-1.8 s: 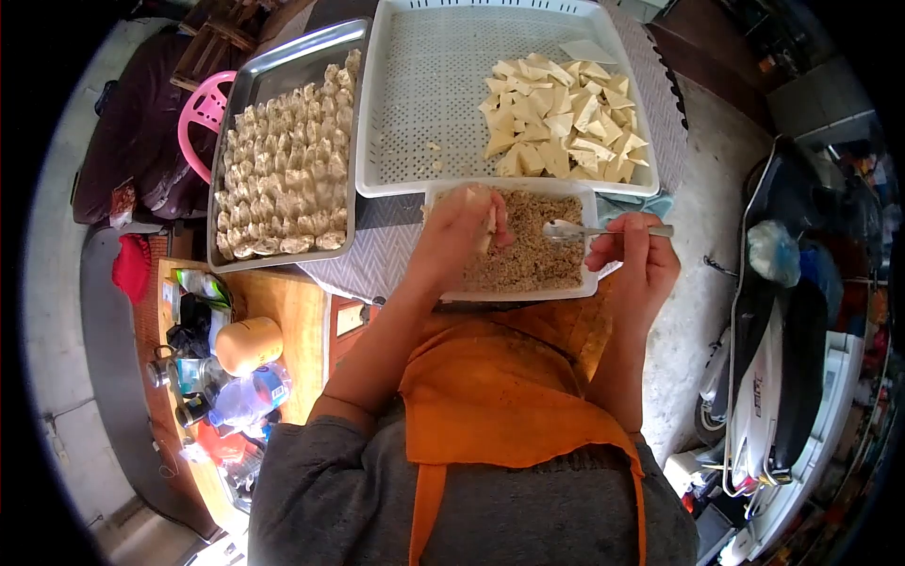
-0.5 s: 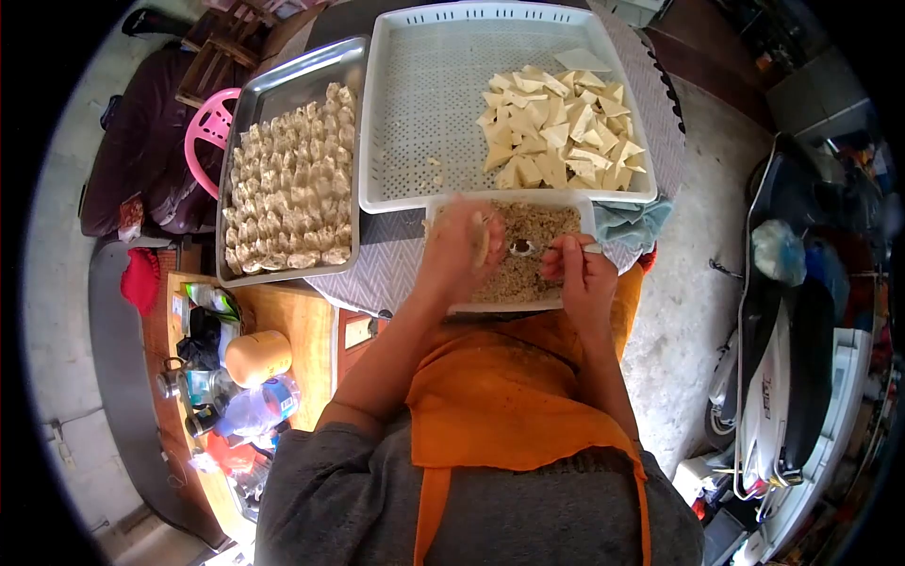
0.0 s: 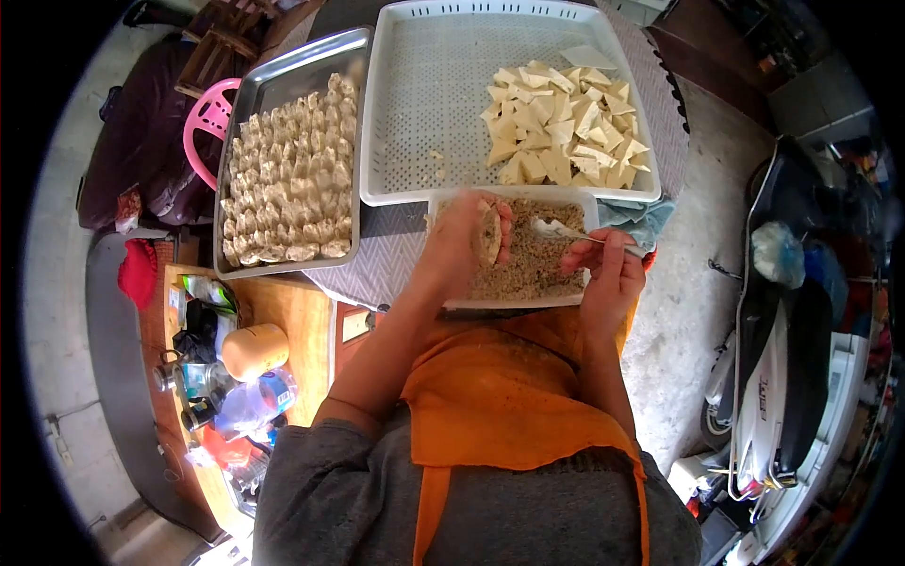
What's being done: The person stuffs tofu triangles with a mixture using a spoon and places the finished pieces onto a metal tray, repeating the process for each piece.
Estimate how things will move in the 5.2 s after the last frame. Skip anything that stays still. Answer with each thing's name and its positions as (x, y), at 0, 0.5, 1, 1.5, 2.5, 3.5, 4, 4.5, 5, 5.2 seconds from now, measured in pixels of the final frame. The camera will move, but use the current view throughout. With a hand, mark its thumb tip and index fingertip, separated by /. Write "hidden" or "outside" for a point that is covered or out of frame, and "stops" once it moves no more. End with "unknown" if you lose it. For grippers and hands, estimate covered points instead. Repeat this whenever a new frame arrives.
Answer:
metal spoon: (578, 236) (541, 239) (562, 236) (543, 245) (545, 242) (548, 244) (565, 240) (561, 239) (548, 246) (547, 250)
stuffed tofu triangle: (489, 235) (486, 237) (456, 227) (314, 72) hidden hidden hidden hidden hidden hidden
stuffed tofu triangle: hidden hidden hidden hidden hidden (314, 73) (408, 146) (505, 248) (503, 256) (499, 254)
left hand: (464, 184)/(504, 213) (454, 186)/(500, 210) (449, 180)/(456, 219) (314, 51)/(322, 58) (315, 64)/(313, 73) (308, 62)/(309, 61) (373, 114)/(413, 120) (484, 183)/(515, 226) (480, 200)/(516, 223) (468, 196)/(510, 220)
right hand: (608, 236)/(585, 236) (561, 239)/(545, 242) (583, 233)/(569, 241) (562, 241)/(555, 249) (557, 243)/(555, 247) (558, 242)/(556, 246) (595, 235)/(578, 240) (600, 241)/(581, 234) (571, 255)/(559, 248) (572, 257)/(557, 252)

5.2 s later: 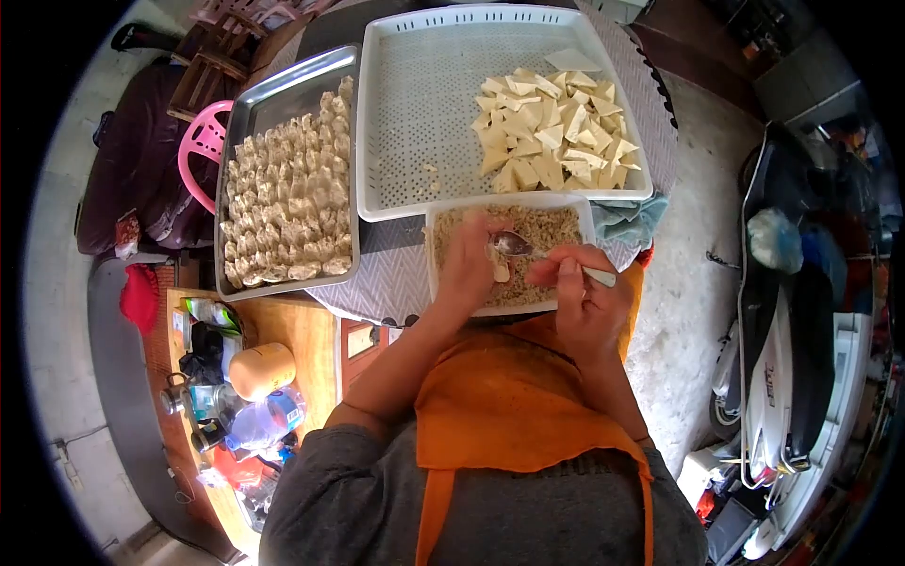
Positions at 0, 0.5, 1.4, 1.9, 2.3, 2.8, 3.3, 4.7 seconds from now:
metal spoon: (543, 255) (590, 245) (552, 250) (543, 254) (540, 250) (540, 250) (538, 250) (589, 246)
stuffed tofu triangle: (498, 262) (492, 245) (476, 227) (316, 95) (307, 107) hidden hidden (287, 112)
stuffed tofu triangle: hidden hidden hidden hidden hidden hidden (314, 118) (498, 237)
left hand: (464, 207)/(506, 228) (478, 194)/(510, 243) (472, 190)/(496, 217) (303, 79)/(322, 92) (311, 97)/(304, 92) (298, 104)/(295, 92) (316, 128)/(314, 117) (479, 183)/(517, 232)
right hand: (568, 260)/(553, 256) (618, 255)/(601, 249) (572, 251)/(563, 250) (557, 256)/(553, 255) (557, 251)/(552, 248) (557, 253)/(552, 252) (557, 253)/(551, 250) (628, 240)/(609, 237)

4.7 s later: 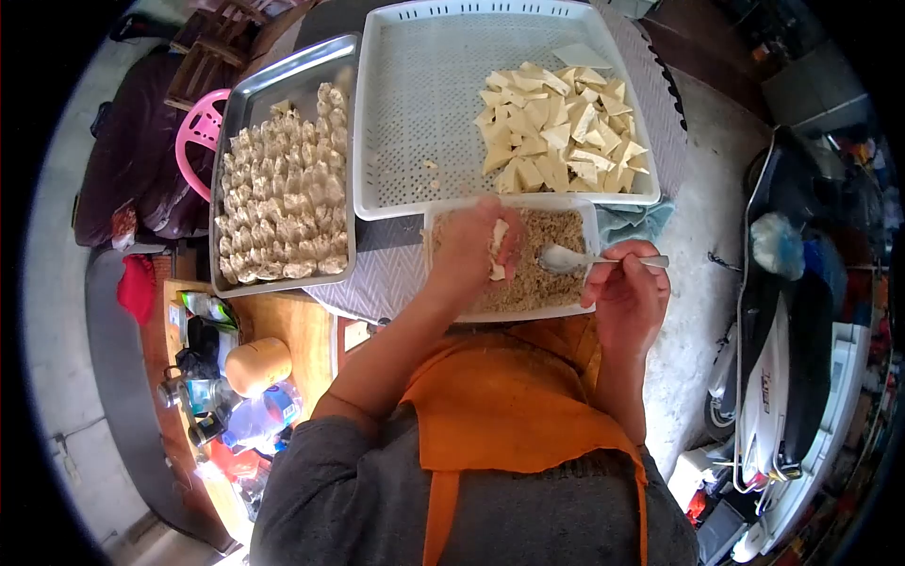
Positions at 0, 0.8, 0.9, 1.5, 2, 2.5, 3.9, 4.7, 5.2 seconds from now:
metal spoon: (594, 260) (573, 250) (554, 244) (579, 250) (560, 251) (558, 254) (542, 261) stops
stuffed tofu triangle: (499, 248) (503, 247) (506, 254) (489, 238) (503, 214) (476, 230) (297, 85) (313, 87) hidden
left hand: (481, 190)/(520, 241) (480, 191)/(517, 230) (484, 197)/(516, 229) (462, 184)/(513, 234) (485, 181)/(513, 189) (473, 182)/(490, 199) (304, 88)/(302, 75) (309, 79)/(310, 76) (330, 83)/(330, 81)
right hand: (635, 256)/(616, 252) (603, 257)/(589, 249) (586, 247)/(572, 241) (611, 255)/(595, 247) (579, 255)/(572, 250) (569, 257)/(566, 253) (554, 259)/(553, 255) stops

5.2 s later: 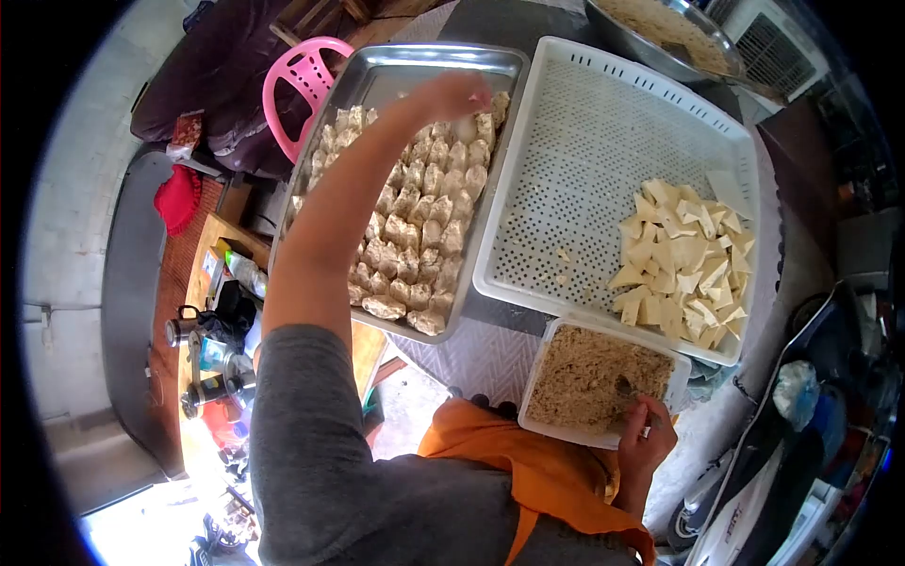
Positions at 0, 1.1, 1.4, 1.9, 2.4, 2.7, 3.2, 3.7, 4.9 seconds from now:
metal spoon: (633, 398) (633, 397) (633, 399) (634, 397) (639, 399) (643, 401) (669, 418) (643, 457) (658, 418)
tofu triangle: hidden hidden hidden hidden hidden hidden (649, 288) (622, 403) (605, 385)
left hand: (483, 105)/(483, 102) (455, 109)/(460, 102) (446, 98)/(462, 101) (444, 96)/(460, 100) (493, 79)/(513, 77) (688, 192)/(682, 178) (672, 295)/(667, 263) (625, 405)/(647, 382) (599, 393)/(631, 371)
right hand: (646, 404)/(642, 399) (643, 405)/(642, 401) (642, 406)/(641, 401) (642, 406)/(641, 401) (643, 408)/(646, 402) (648, 406)/(650, 402) (675, 425)/(671, 418) (639, 470)/(647, 464) (674, 417)/(661, 413)

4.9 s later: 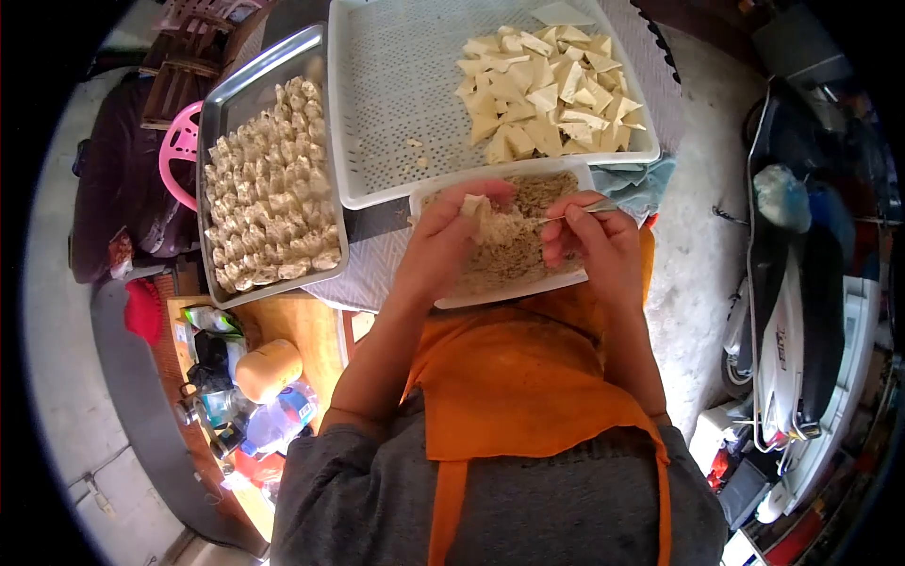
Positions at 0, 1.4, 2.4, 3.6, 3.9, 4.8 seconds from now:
metal spoon: (552, 218) (576, 218) (571, 238) (577, 220) (552, 224) (544, 230)
tofu triangle: (478, 216) (498, 219) hidden (485, 222) (478, 219) (475, 201)
left hand: (475, 226)/(500, 191) (497, 218)/(509, 210) (456, 184)/(476, 213) (493, 198)/(506, 201) (465, 191)/(478, 231) (474, 195)/(481, 235)
right hand: (570, 209)/(552, 212) (566, 221)/(554, 223) (587, 235)/(586, 245) (604, 208)/(587, 212) (572, 217)/(560, 221) (554, 225)/(544, 228)

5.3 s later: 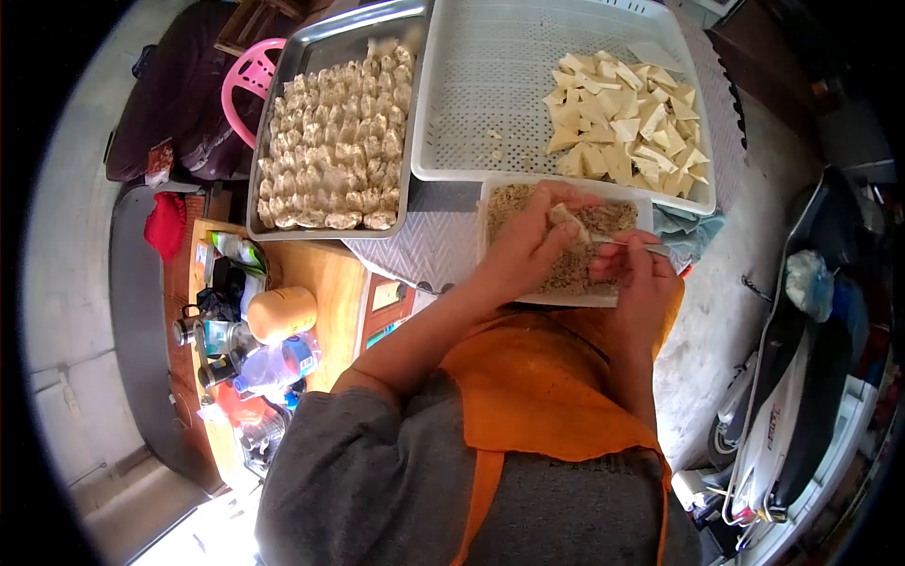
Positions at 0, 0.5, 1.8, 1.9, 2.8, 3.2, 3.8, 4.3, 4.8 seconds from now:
metal spoon: (614, 243) (622, 241) (601, 247) (601, 246) (599, 249) (595, 247) (594, 248) (591, 248) (585, 250)
tofu triangle: (568, 224) (540, 209) (542, 219) (542, 220) (557, 220) (555, 216) (551, 208) (548, 202) (524, 211)
left hand: (574, 225)/(580, 208) (549, 210)/(557, 197) (516, 174)/(521, 210) (520, 168)/(544, 186) (549, 171)/(578, 177) (526, 175)/(526, 214) (516, 169)/(529, 195) (524, 161)/(560, 165) (504, 154)/(517, 191)
right hand: (633, 237)/(617, 237) (645, 240)/(631, 236) (614, 245)/(606, 244) (612, 247)/(604, 246) (606, 252)/(606, 248) (604, 251)/(604, 247) stops

